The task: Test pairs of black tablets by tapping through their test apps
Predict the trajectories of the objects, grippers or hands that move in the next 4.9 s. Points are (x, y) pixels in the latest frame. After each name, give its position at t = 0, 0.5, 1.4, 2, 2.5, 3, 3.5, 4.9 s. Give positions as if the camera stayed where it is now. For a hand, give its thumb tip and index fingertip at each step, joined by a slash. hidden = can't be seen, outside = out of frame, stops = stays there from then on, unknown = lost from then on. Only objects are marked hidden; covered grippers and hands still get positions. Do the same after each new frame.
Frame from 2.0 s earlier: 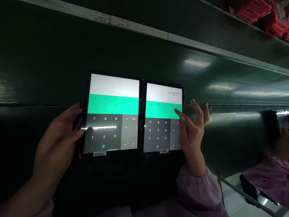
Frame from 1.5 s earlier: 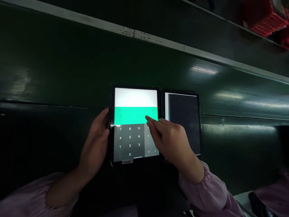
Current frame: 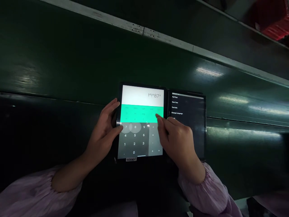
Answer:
black tablet: (142, 122) (146, 124) (143, 124) (141, 137) (140, 135) (142, 136) (139, 135) (189, 143)
black tablet: (188, 122) (188, 122) (185, 127) (185, 144) (185, 144) (185, 144) (185, 144) (239, 156)
left hand: (124, 124)/(119, 103) (126, 119)/(118, 98) (127, 95)/(119, 82) (121, 110)/(115, 91) (122, 110)/(117, 90) (121, 111)/(118, 91) (124, 102)/(117, 89) (160, 145)/(157, 127)
right hand: (158, 118)/(155, 125) (186, 111)/(181, 126) (221, 121)/(208, 109) (178, 149)/(172, 140) (199, 141)/(187, 139) (189, 135)/(188, 123) (201, 140)/(190, 134) unknown

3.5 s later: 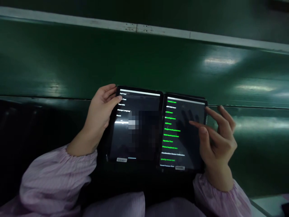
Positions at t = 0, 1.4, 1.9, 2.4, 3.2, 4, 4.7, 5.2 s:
black tablet: (136, 125) (185, 129) (253, 159) (253, 159) (253, 159) (253, 159) hidden hidden
black tablet: (183, 133) (240, 139) hidden hidden hidden hidden hidden hidden
black tablet: hidden hidden hidden outside outside (115, 140) (122, 142) (120, 143)
black tablet: hidden hidden hidden hidden (14, 194) (181, 141) (178, 139) (180, 138)
left hand: (122, 96)/(114, 85) (155, 134)/(155, 118) (189, 173)/(201, 149) unknown

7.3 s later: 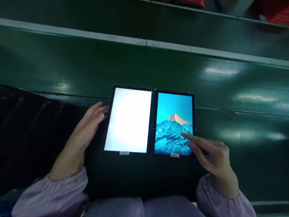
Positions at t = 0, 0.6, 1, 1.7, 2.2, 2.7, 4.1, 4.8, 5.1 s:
left hand: (108, 112)/(102, 103) (108, 116)/(103, 103) (116, 149)/(108, 109) (118, 138)/(99, 105) (121, 141)/(107, 107) (114, 138)/(105, 108) (111, 142)/(106, 109) (104, 112)/(108, 107) (103, 110)/(107, 109)
right hand: (191, 141)/(185, 147) (182, 158)/(183, 171) (183, 150)/(181, 160) (176, 156)/(175, 168) (180, 149)/(177, 158) (175, 162)/(177, 175) (164, 156)/(165, 164) (194, 120)/(192, 132) (194, 121)/(193, 134)

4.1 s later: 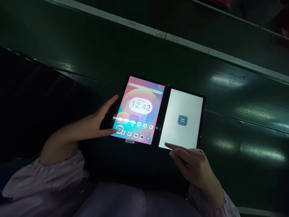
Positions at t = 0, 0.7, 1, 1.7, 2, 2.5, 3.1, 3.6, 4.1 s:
left hand: (118, 129)/(116, 95) (116, 97)/(119, 94) (116, 95)/(119, 95) (115, 93)/(115, 91) (114, 93)/(116, 92) (116, 95)/(117, 92) (122, 95)/(122, 87) (123, 101)/(124, 87) (128, 108)/(129, 90)
right hand: (171, 149)/(169, 158) (205, 120)/(200, 132) (204, 121)/(200, 135) (186, 130)/(176, 137) (175, 130)/(166, 122) (198, 123)/(191, 134) (188, 119)/(179, 130) (157, 111)/(152, 111) (144, 117)/(139, 113)

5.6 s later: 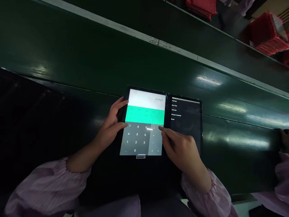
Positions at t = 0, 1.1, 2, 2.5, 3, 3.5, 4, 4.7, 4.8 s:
right hand: (163, 132)/(158, 137) (139, 136)/(134, 129) (166, 126)/(167, 141) (163, 133)/(163, 146) (139, 137)/(135, 130) (144, 137)/(138, 129) (167, 121)/(163, 132) (160, 122)/(154, 128) (156, 125)/(149, 120)

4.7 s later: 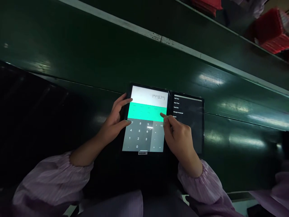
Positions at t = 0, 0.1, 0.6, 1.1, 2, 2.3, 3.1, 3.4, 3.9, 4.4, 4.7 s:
left hand: (130, 118)/(131, 100) (130, 118)/(131, 100) (128, 109)/(128, 92) (131, 98)/(131, 84) (131, 97)/(132, 84) (131, 98)/(132, 85) (131, 99)/(133, 87) (131, 99)/(133, 87) (131, 99)/(132, 87) (135, 99)/(131, 85) (132, 95)/(131, 84)
right hand: (163, 119)/(156, 124) (159, 121)/(151, 116) (193, 113)/(184, 119) (222, 115)/(211, 121) (168, 130)/(161, 130) (167, 131)/(160, 132) (170, 118)/(164, 123) (162, 120)/(154, 118) (194, 119)/(187, 125) (221, 120)/(214, 127) (209, 120)/(206, 121)

